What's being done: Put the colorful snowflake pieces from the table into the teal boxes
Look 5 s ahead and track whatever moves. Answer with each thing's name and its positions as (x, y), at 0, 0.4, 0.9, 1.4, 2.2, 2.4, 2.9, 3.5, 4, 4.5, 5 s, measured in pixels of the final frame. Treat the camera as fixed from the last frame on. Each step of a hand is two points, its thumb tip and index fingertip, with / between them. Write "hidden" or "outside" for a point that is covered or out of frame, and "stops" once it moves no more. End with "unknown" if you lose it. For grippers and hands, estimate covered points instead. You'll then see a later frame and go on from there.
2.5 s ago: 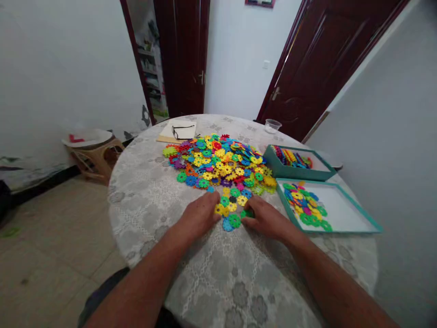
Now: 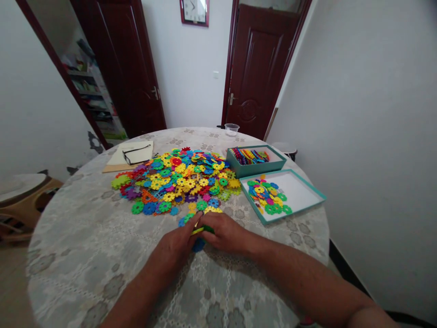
bunch of green and yellow snowflake pieces: (202, 230) (246, 184) hidden hidden hidden hidden hidden hidden hidden hidden hidden
left hand: (196, 234)/(203, 215) (197, 257)/(201, 224) (191, 235)/(192, 219) (193, 232)/(192, 218) (192, 232)/(192, 220) (192, 232)/(193, 222) (192, 232)/(194, 214) (191, 234)/(198, 216) (190, 233)/(199, 218) (195, 236)/(199, 221) (196, 235)/(200, 225)
right hand: (201, 234)/(195, 234) (246, 185)/(244, 185) (232, 196)/(230, 195) (217, 216)/(220, 213) (215, 217)/(208, 204) (213, 217)/(205, 207) (209, 217)/(203, 209) (208, 218)/(203, 211) (207, 221)/(206, 215) stops

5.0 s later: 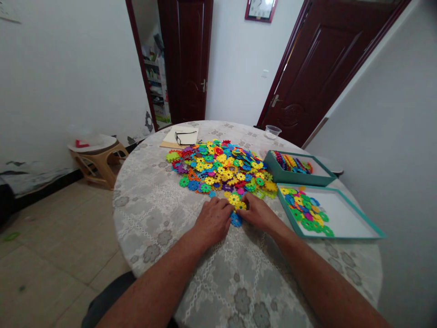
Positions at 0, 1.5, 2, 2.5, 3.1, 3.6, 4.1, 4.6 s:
bunch of yellow and blue snowflake pieces: (237, 203) (239, 208) (236, 211) (231, 212) (232, 211) (236, 216) (247, 208) (296, 193)
left hand: (230, 220)/(234, 212) (220, 217)/(221, 210) (220, 217)/(219, 210) (221, 217)/(226, 210) (232, 213)/(230, 190) (235, 208)/(231, 193) (229, 207)/(233, 197) (230, 227)/(231, 218)
right hand: (240, 210)/(243, 206) (245, 213)/(245, 207) (240, 215)/(241, 209) (239, 216)/(238, 213) (233, 223)/(228, 212) (235, 225)/(231, 218) (248, 213)/(243, 209) (296, 193)/(291, 187)

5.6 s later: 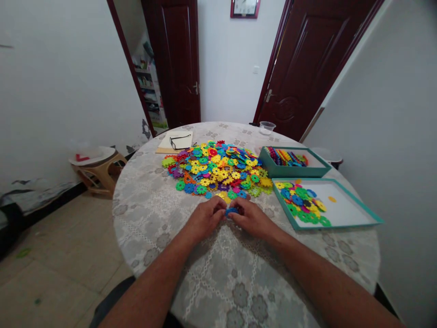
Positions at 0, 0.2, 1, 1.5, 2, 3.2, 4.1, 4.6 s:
small stack of blue snowflake pieces: (231, 210) (244, 205) (240, 195) hidden hidden hidden hidden hidden
green snowflake piece: (232, 195) (232, 195) (232, 195) (231, 193) (239, 186) hidden hidden hidden
left hand: (225, 213)/(227, 212) (225, 212)/(226, 211) (221, 204)/(222, 194) (219, 206)/(223, 197) (219, 206)/(223, 197) (225, 200)/(223, 202) (224, 203)/(225, 199) (226, 203)/(225, 198)
right hand: (229, 215)/(229, 213) (242, 207)/(243, 209) (238, 199)/(238, 190) (230, 196)/(236, 191) (240, 190)/(240, 193) (266, 178)/(264, 181) (290, 177)/(289, 171) (249, 197)/(246, 198)

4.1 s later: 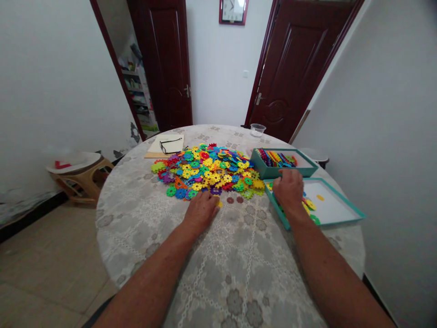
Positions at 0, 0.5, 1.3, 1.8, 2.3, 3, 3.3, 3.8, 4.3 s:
small yellow snowflake pieces: (219, 204) (219, 204) (219, 202) (222, 204) (224, 206) (223, 207) (224, 206) (223, 199) (230, 196)
right hand: (280, 178)/(279, 173) (241, 200)/(239, 201) (231, 204)/(231, 203) (227, 209)/(223, 205) (228, 211)/(221, 200) (228, 212)/(226, 210) (227, 210)/(229, 211) (233, 196)/(234, 199) (233, 197)/(233, 200)

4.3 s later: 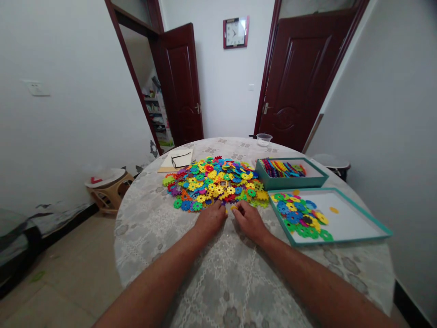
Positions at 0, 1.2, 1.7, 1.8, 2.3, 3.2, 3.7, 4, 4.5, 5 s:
small yellow snowflake pieces: (234, 208) (259, 210) hidden hidden hidden hidden hidden hidden hidden hidden
heap of colorful snowflake pieces: hidden (193, 193) (193, 193) (193, 193) (192, 192) (215, 217) (224, 227) (219, 218) (207, 217) (207, 217)
left hand: (224, 215)/(224, 214) (238, 221)/(240, 222) (195, 214)/(197, 211) (184, 209)/(185, 201) (189, 189)/(183, 180) (229, 215)/(222, 203) (240, 271)/(240, 235) (224, 234)/(221, 217) (222, 232)/(224, 222) (219, 232)/(223, 224)
right hand: (234, 209)/(235, 212) (255, 195)/(255, 206) (277, 189)/(276, 192) (253, 205)/(252, 206) (228, 230)/(224, 232) (234, 222)/(230, 213) (241, 214)/(235, 208) (247, 211)/(239, 207) (251, 209)/(244, 205) (258, 226)/(247, 216)

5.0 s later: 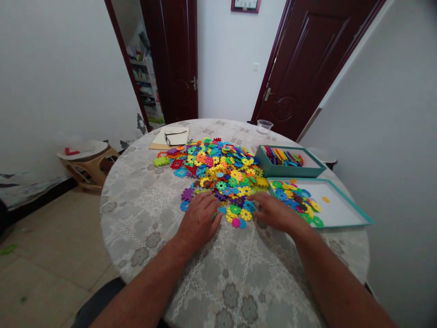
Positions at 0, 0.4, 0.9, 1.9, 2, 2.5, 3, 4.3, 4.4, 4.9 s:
bunch of pink, green and yellow snowflake pieces: (235, 216) (235, 216) (235, 216) (235, 216) (235, 216) (232, 212) (234, 214) (267, 186) (282, 184) hidden
left hand: (220, 214)/(224, 207) (224, 216)/(227, 210) (230, 234)/(237, 225) (231, 227)/(232, 226) (230, 227)/(230, 226) (230, 226)/(229, 226) (229, 223)/(229, 218) (229, 225)/(232, 214) (229, 226)/(232, 217) (231, 225)/(230, 224)
right hand: (257, 211)/(247, 200) (251, 209)/(246, 204) (248, 212)/(241, 208) (283, 185)/(279, 183) (267, 191)/(263, 191) (241, 215)/(235, 205) (237, 224)/(232, 210) (267, 189)/(266, 190) (281, 184)/(281, 186) (247, 227)/(246, 222)

